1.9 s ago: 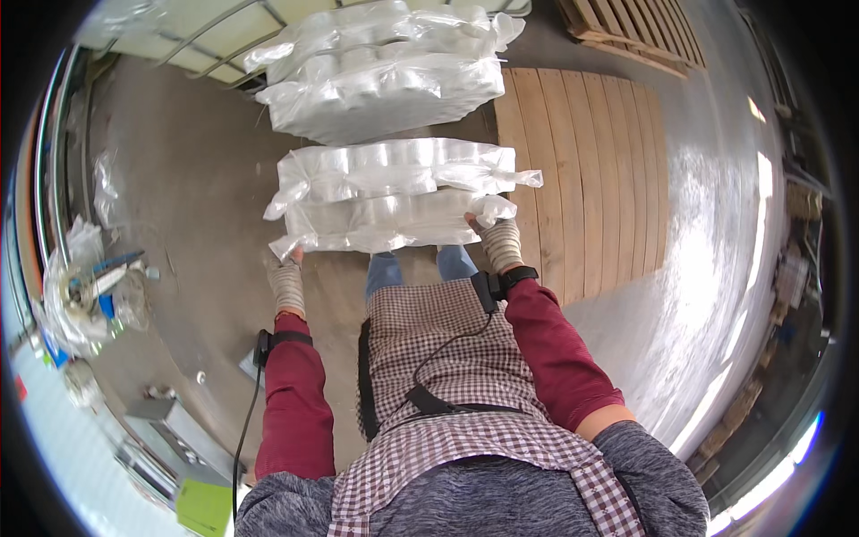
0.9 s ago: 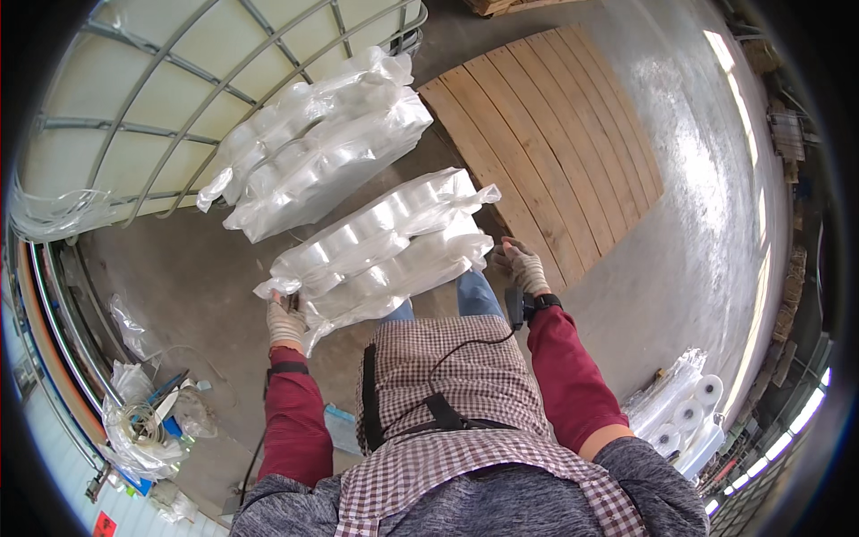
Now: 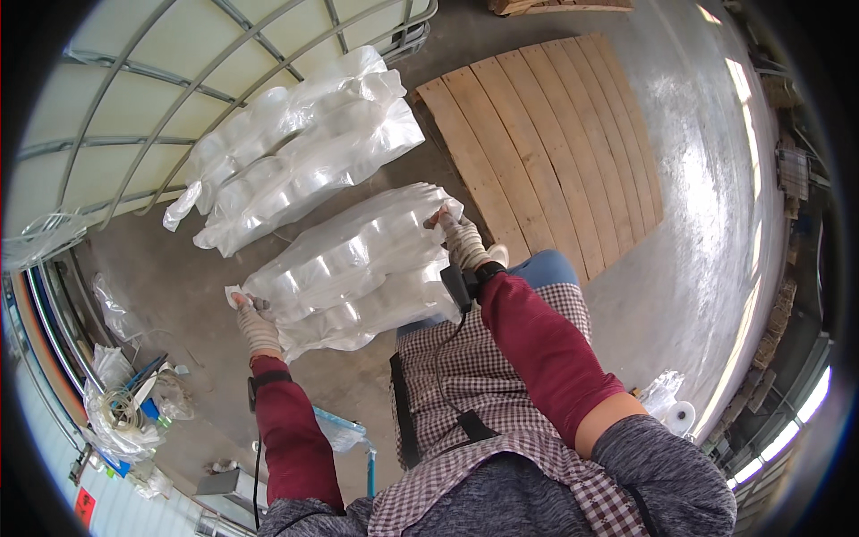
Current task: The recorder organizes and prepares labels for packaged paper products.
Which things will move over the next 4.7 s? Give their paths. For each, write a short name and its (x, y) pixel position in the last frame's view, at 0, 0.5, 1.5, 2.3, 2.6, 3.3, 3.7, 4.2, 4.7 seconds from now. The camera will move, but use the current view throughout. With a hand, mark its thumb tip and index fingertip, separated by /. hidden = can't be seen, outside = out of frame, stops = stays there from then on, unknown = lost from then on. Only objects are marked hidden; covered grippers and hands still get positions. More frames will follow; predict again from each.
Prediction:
plastic-wrapped pack of film rolls: (349, 252) (365, 249) (424, 238) (429, 234) (435, 232) (492, 229) (616, 190) (671, 138) (699, 91)
left hand: (232, 291)/(249, 298) (240, 294)/(258, 311) (394, 232)/(414, 260) (404, 248)/(428, 280) (421, 271)/(436, 297) (506, 309)/(517, 346) (674, 249)/(667, 295) (744, 82)/(750, 107) (734, 27)/(736, 33)
right hand: (438, 207)/(430, 219) (468, 199)/(458, 214) (519, 174)/(520, 193) (529, 172)/(531, 191) (532, 195)/(535, 206) (606, 196)/(596, 204) (704, 168)/(687, 171) (741, 214)/(730, 217) (752, 169)/(748, 172)

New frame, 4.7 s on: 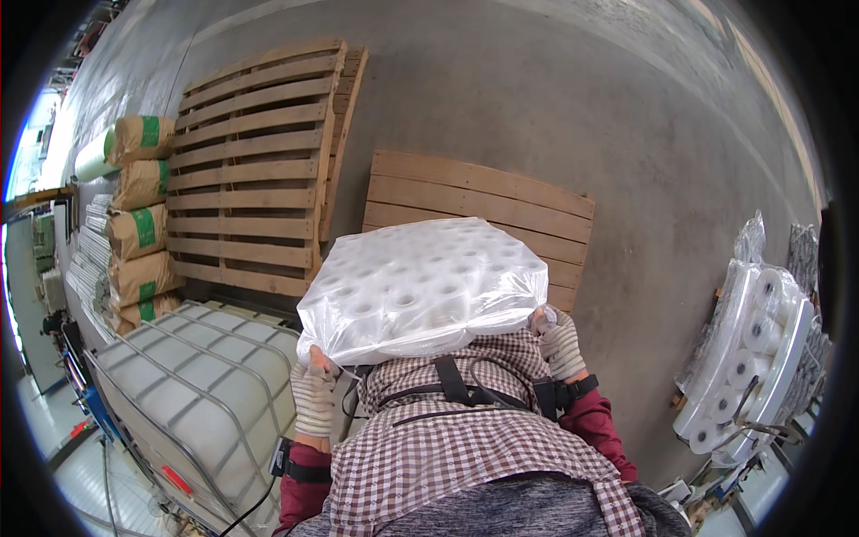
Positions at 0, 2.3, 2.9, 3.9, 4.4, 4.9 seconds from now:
plastic-wrapped pack of film rolls: (423, 289) (412, 223) (426, 232) (419, 216) (426, 221) (416, 226)
left hand: (313, 344)/(321, 365) (336, 274)/(344, 282) (371, 304)/(375, 308) (356, 282)/(360, 285) (371, 287)/(368, 286) (396, 290)/(392, 284)
right hand: (536, 307)/(532, 319) (476, 291)/(475, 300) (466, 310)/(466, 318) (446, 295)/(446, 306) (451, 304)/(452, 306) (454, 286)/(454, 287)

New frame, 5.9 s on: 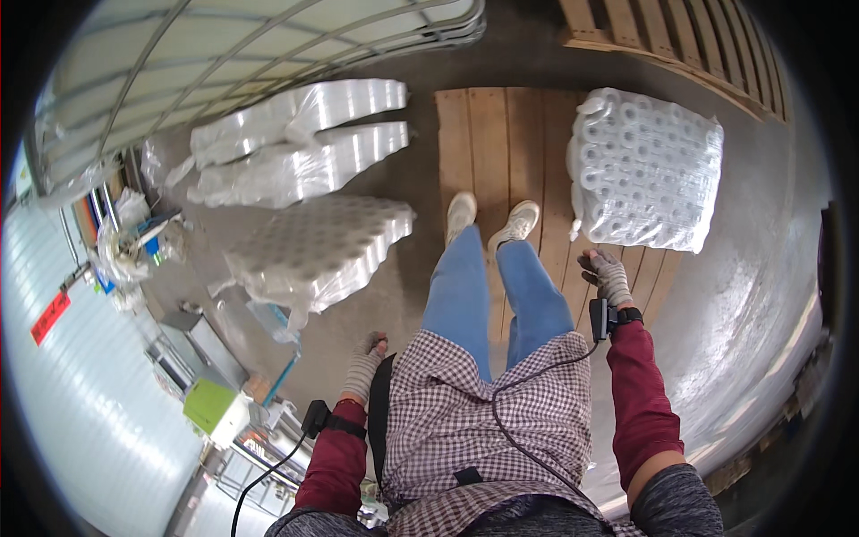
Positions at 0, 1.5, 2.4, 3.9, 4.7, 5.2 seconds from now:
pink paper slip: hidden (309, 258) (313, 256) (317, 265) (329, 261) (325, 264)
left hand: (384, 343)/(381, 336) (317, 276)/(308, 268) (283, 270)/(281, 267) (289, 280)/(287, 276) (283, 280)/(279, 273) (283, 278)/(279, 273)
right hand: (590, 249)/(584, 247) (346, 307)/(352, 304) (336, 277)/(340, 266) (342, 288)/(344, 284) (356, 250)/(360, 246) (349, 257)/(353, 256)

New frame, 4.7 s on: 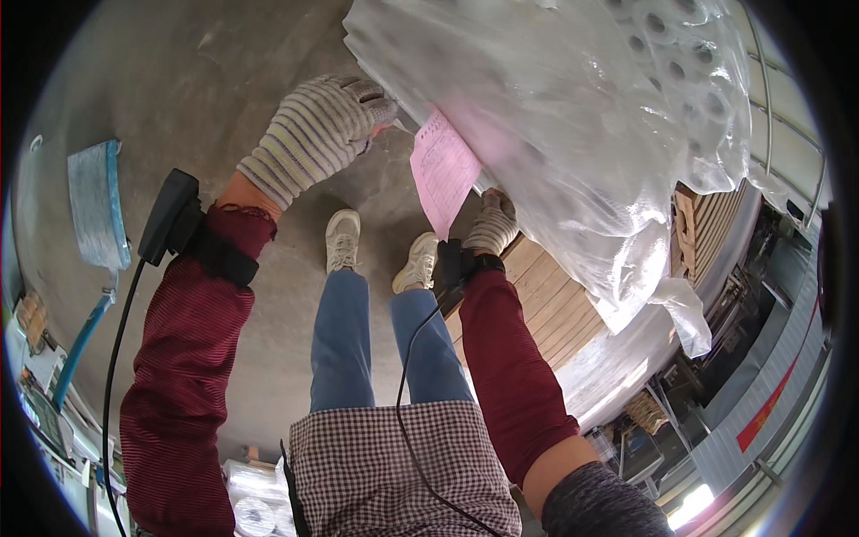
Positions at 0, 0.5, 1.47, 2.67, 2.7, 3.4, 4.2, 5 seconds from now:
pink paper slip: (443, 169) (435, 168) (398, 202) (615, 127) (609, 127) (585, 77) (610, 83) (617, 86)
left hand: (377, 126)/(390, 103) (372, 121)/(376, 101) (312, 181)/(319, 160) (689, 97)/(684, 96) (680, 93)/(675, 93) (604, 14)/(590, 18) (633, 28)/(630, 35) (642, 29)/(632, 36)
right hand: (491, 189)/(491, 187) (481, 191)/(481, 194) (470, 263)/(472, 263) (597, 151)/(590, 148) (594, 148)/(587, 147) (604, 124)/(603, 120) (604, 122)/(599, 124) (592, 107)/(584, 102)

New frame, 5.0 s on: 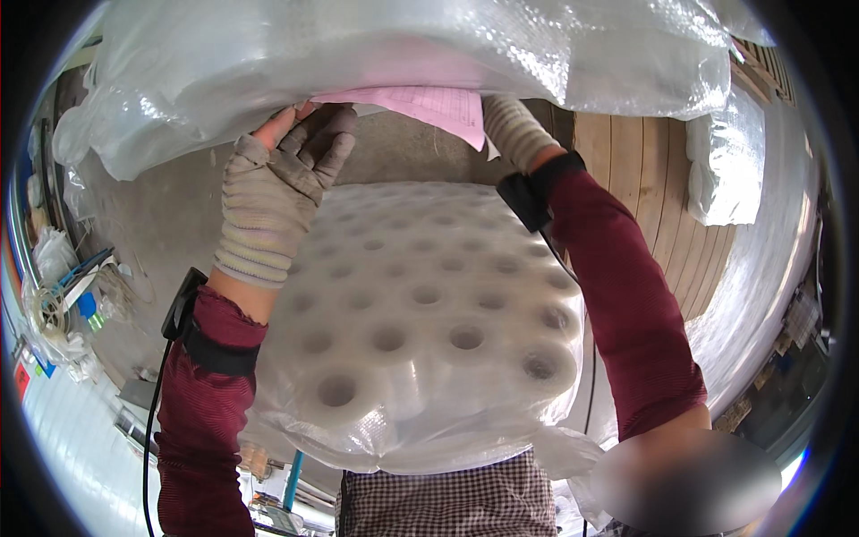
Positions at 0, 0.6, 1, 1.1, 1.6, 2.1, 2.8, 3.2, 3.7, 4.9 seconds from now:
plastic-wrapped pack of film rolls: (419, 329) (419, 329) (419, 329) (419, 329) (419, 329) (419, 329) (395, 330) (382, 302) (374, 273) (397, 181)
pink paper slip: (419, 107) (385, 93) (402, 97) stops
left hand: (284, 111)/(307, 109) (300, 115)/(296, 117) (300, 105)/(297, 111) (303, 107)/(299, 114) (372, 177)/(366, 176) (281, 195)/(281, 180) (245, 377)/(227, 345) (194, 339)/(215, 323) (197, 335)/(212, 346) (379, 492)/(381, 484)
right hand: (459, 118)/(453, 114) (474, 91)/(451, 71) (570, 106)/(557, 92) (555, 126)/(544, 112) (508, 99)/(488, 77) (606, 217)/(597, 198) (507, 423)/(550, 378) (537, 384)/(518, 378) (501, 332)/(500, 302) (535, 335)/(528, 313)

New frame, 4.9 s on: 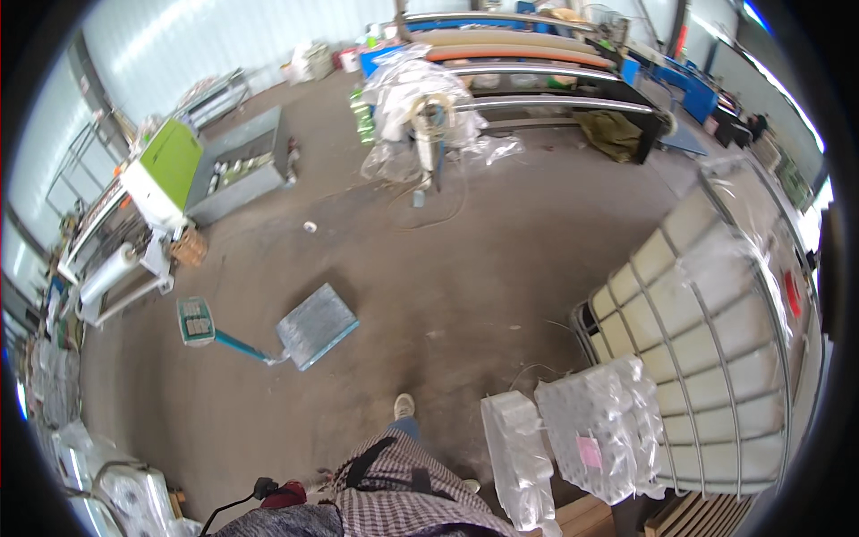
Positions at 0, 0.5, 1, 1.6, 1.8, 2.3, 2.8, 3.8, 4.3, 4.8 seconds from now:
white tape roll: (310, 227) (310, 227) (310, 227) (310, 227) (310, 227) (308, 173) (334, 63) (366, 36) (359, 25) (361, 21)
left hand: (333, 472)/(334, 472) (308, 331)/(311, 334) (294, 293)/(296, 296) (302, 220)/(299, 222) (301, 204)/(297, 208) (301, 193)/(300, 198) (266, 140)/(267, 144) (323, 54)/(324, 56) (347, 35)/(349, 36) (374, 35)/(381, 32)
right hand: (515, 518)/(517, 512) (505, 411)/(505, 415) (411, 213)/(414, 216) (315, 211)/(319, 212) (318, 237)/(319, 230) (310, 177)/(312, 182) (335, 70)/(336, 69) (365, 43)/(369, 40) (359, 30)/(364, 27) (363, 25)/(372, 19)

